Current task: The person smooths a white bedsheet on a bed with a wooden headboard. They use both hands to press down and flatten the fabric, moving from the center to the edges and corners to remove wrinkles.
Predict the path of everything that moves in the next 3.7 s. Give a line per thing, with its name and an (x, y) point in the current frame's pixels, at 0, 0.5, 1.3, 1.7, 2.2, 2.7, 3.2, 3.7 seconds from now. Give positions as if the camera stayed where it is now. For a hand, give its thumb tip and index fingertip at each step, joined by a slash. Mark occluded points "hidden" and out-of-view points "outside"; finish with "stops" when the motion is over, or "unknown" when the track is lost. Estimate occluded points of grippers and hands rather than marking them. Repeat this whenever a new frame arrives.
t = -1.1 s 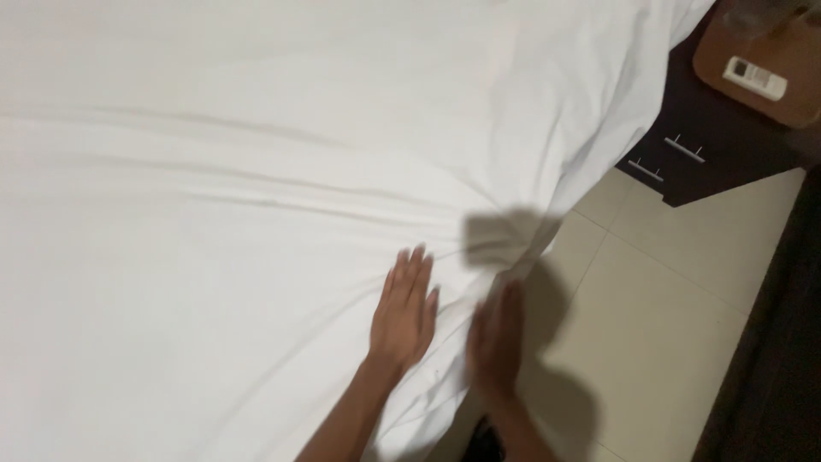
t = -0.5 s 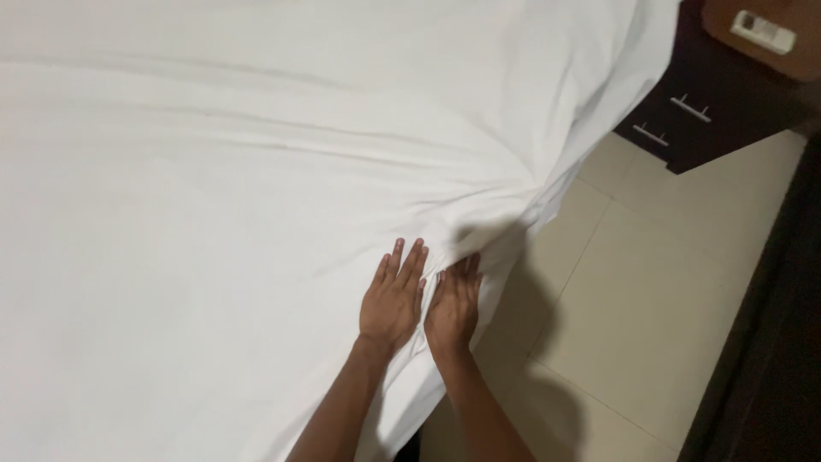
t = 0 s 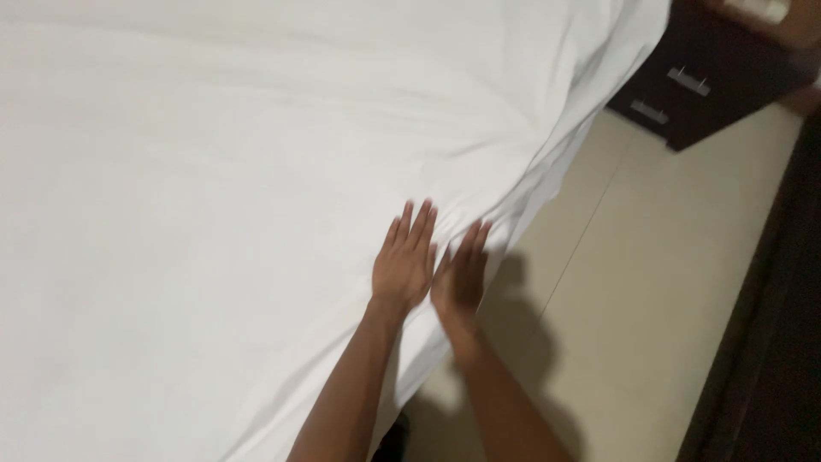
white bedsheet: (244, 167) (236, 156) (233, 174) (186, 133) outside stops
left hand: (433, 246)/(429, 210) (442, 248)/(440, 211) (413, 330)/(425, 292) (407, 354)/(416, 310) (606, 65)/outside unknown
right hand: (445, 245)/(478, 224) (499, 270)/(507, 250) (431, 299)/(467, 285) (433, 329)/(468, 313) outside unknown

